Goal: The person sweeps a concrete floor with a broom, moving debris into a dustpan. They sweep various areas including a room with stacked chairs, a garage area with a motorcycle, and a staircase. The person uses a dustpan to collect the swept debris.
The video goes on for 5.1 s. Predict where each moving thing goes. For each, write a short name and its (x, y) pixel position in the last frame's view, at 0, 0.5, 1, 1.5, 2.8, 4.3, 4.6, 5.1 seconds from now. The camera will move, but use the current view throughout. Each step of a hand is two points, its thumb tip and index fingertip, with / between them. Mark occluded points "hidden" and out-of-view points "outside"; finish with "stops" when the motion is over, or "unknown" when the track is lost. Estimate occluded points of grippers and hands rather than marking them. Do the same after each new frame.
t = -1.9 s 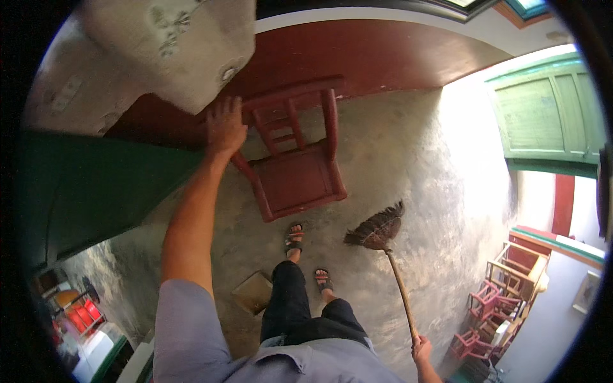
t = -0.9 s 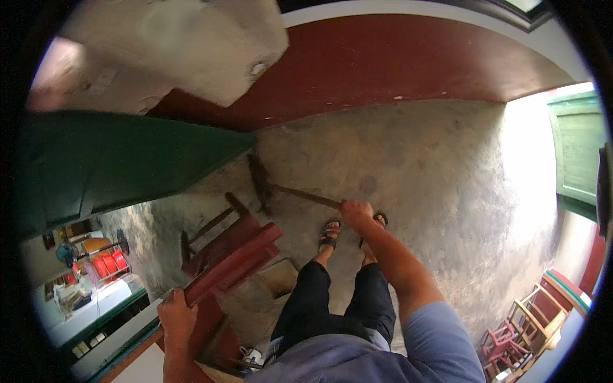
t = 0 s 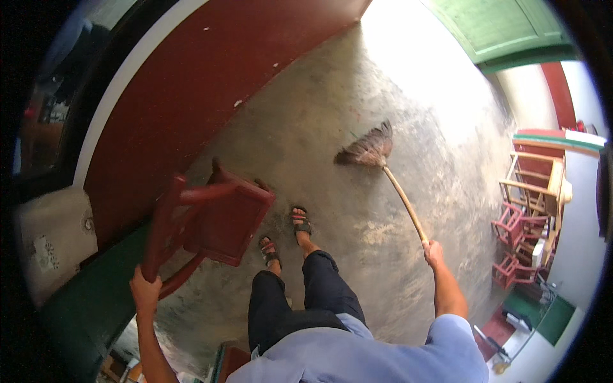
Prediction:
broom with wooden handle: (391, 177) (396, 199) (360, 214) (427, 223) (441, 155) (419, 28) (434, 64) (456, 180)
red wooden chair: (209, 224) (203, 206) (199, 192) (185, 169) (185, 169) (185, 169) (185, 169) hidden
left hand: (155, 276)/(148, 269) (120, 233)/(112, 226) (110, 206)/(106, 196) (162, 235)/(156, 223) (257, 171)/(256, 174) (280, 115)/(282, 121) (284, 127)/(284, 132) (354, 60)/(349, 64)
right hand: (425, 242)/(427, 246) (422, 280)/(423, 279) (400, 280)/(402, 282) (445, 288)/(447, 291) (465, 232)/(464, 232) (444, 76)/(443, 78) (451, 114)/(449, 115) (458, 235)/(455, 239)

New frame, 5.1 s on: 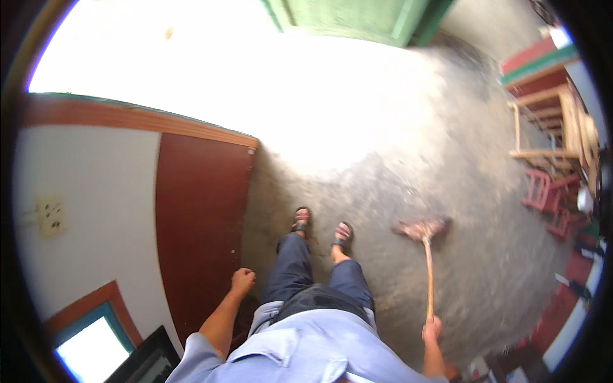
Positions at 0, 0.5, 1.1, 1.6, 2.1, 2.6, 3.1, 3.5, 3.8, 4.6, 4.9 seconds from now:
broom with wooden handle: (428, 251) (268, 113) (316, 109) (264, 50) (381, 99) (393, 104) (384, 95) (384, 118) (353, 88) (452, 203) (426, 90)
left hand: (254, 276)/(255, 276) (240, 255)/(242, 256) (244, 261)/(245, 264) (242, 259)/(245, 262) (235, 217)/(237, 218) (233, 168)/(233, 172) (216, 182)/(218, 186) (226, 157)/(227, 162) (206, 157)/(207, 160) (248, 136)/(247, 140) (274, 114)/(271, 117)
right hand: (430, 317)/(427, 321) (322, 164)/(327, 163) (370, 143)/(378, 145) (313, 62)/(318, 66) (422, 151)/(425, 159) (419, 178)/(420, 183) (408, 153)/(407, 163) (401, 193)/(402, 198) (380, 142)/(383, 149) (434, 278)/(432, 283) (436, 159)/(435, 167)

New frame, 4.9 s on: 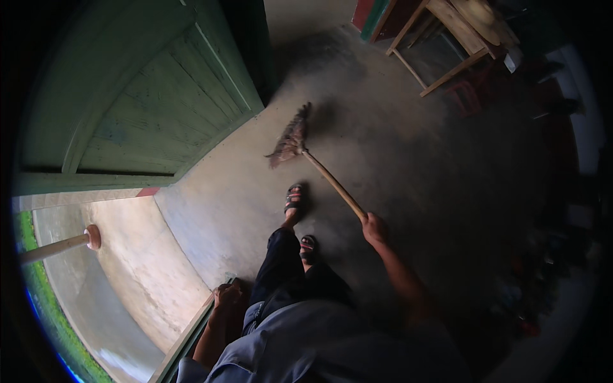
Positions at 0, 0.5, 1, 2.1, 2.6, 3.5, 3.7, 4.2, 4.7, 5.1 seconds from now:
broom with wooden handle: (314, 162) (368, 176) (333, 115) (374, 121) (293, 114) (256, 122) (299, 105) (378, 142) (346, 87) (346, 94)
wooden door, light green and blue sides: (139, 105) (139, 105) (139, 105) (138, 86) (123, 166) (151, 234) (148, 201) (184, 78) outside outside
left hand: (236, 289)/(236, 292) (226, 258)/(226, 257) (235, 247)/(234, 247) (218, 26)/(215, 23) (248, 162)/(218, 170) (250, 302)/(239, 311) (252, 268)/(241, 275) (226, 139)/(213, 149) (220, 43)/(197, 67) (217, 44)/(197, 63)
right hand: (366, 218)/(370, 221) (402, 235)/(407, 231) (381, 174)/(385, 177) (431, 177)/(433, 181) (363, 115)/(366, 111) (318, 110)/(324, 110) (363, 111)/(370, 115) (427, 187)/(430, 195) (390, 144)/(393, 148) (384, 144)/(386, 147)

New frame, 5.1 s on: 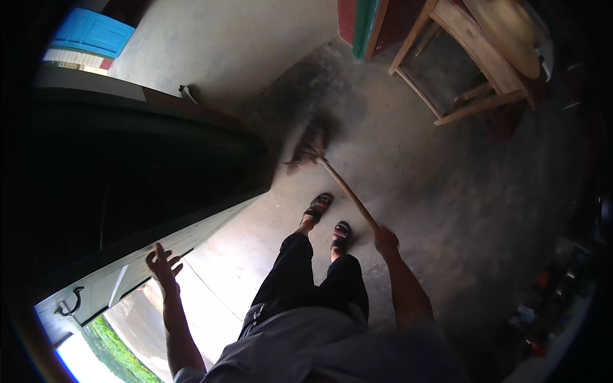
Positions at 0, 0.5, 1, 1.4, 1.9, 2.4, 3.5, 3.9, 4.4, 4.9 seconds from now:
broom with wooden handle: (331, 170) (407, 249) (408, 188) (434, 275) (461, 273) (462, 280) (475, 292) (517, 263) (478, 291) (507, 287)
left hand: (158, 244)/(157, 249) (181, 222)/(174, 225) (187, 224)/(181, 222) (272, 205)/(267, 202) (326, 205)/(321, 205) (378, 143)/(371, 141) (504, 173)/(499, 170) (527, 170)/(525, 170) (531, 174)/(529, 172) (549, 204)/(547, 201)
right hand: (376, 233)/(378, 234) (404, 317)/(406, 319) (412, 256)/(412, 260) (418, 331)/(416, 335) (433, 332)/(432, 335) (442, 327)/(435, 331) (448, 331)/(443, 333) (495, 290)/(492, 291) (462, 310)/(459, 311) (487, 299)/(485, 298)

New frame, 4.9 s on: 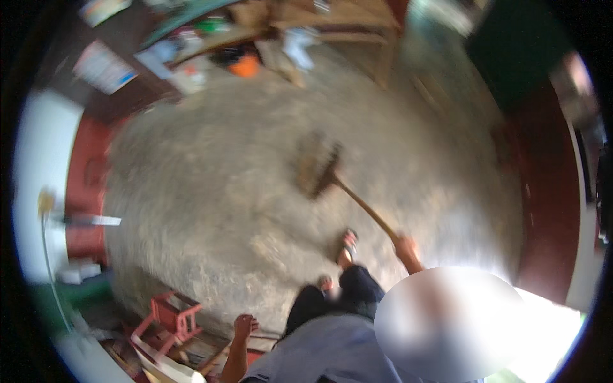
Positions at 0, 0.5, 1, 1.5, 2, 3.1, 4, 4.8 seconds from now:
broom with wooden handle: (345, 189) (414, 220) (430, 227) (464, 130) (457, 202) (453, 192) (473, 279) (443, 297)
long-handled metal dustpan: (427, 93) (427, 93) (427, 93) (427, 93) (427, 93) (436, 87) (478, 185) (463, 226)
left hand: (249, 317)/(250, 317) (247, 260)/(247, 260) (262, 153)/(262, 154) (318, 99)/(316, 98) (423, 37)/(421, 37) (472, 49)/(468, 48) (538, 140)/(536, 136) (523, 226)/(525, 218)
right hand: (398, 244)/(398, 242) (426, 284)/(424, 289) (428, 286)/(426, 292) (463, 174)/(460, 180) (437, 234)/(429, 242) (421, 208)/(414, 213) (444, 282)/(439, 282) (424, 273)/(419, 271)

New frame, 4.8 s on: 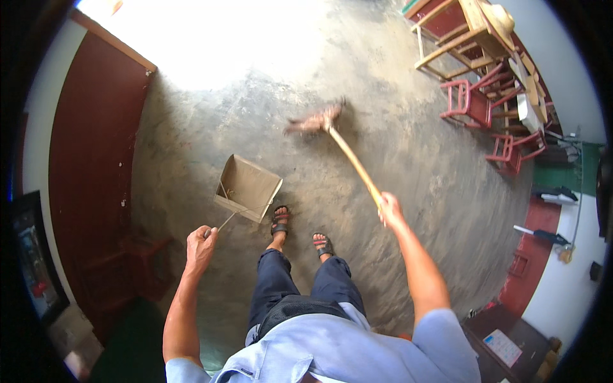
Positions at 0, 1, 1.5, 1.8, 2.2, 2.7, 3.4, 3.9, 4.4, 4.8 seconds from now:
broom with wooden handle: (338, 140) (400, 157) (346, 201) (368, 215) (343, 210) (371, 189) (358, 179) (303, 194) (327, 182) (297, 182)
long-handled metal dustpan: (247, 188) (267, 175) stops
left hand: (214, 230)/(209, 240) (250, 202)/(240, 204) (255, 197)/(244, 198) (255, 195)/(244, 196) (263, 190)/(253, 192) (263, 191)/(253, 193) (279, 189)/(271, 191) (279, 188)/(271, 192) (280, 186)/(273, 190) (269, 191)/(261, 195)
right hand: (381, 199)/(379, 199) (406, 220)/(411, 215) (348, 276)/(349, 275) (347, 294)/(349, 295) (312, 248)/(314, 252) (349, 253)/(349, 257) (342, 256)/(344, 258) (305, 273)/(307, 274) (324, 257)/(325, 259) (327, 276)/(331, 275)

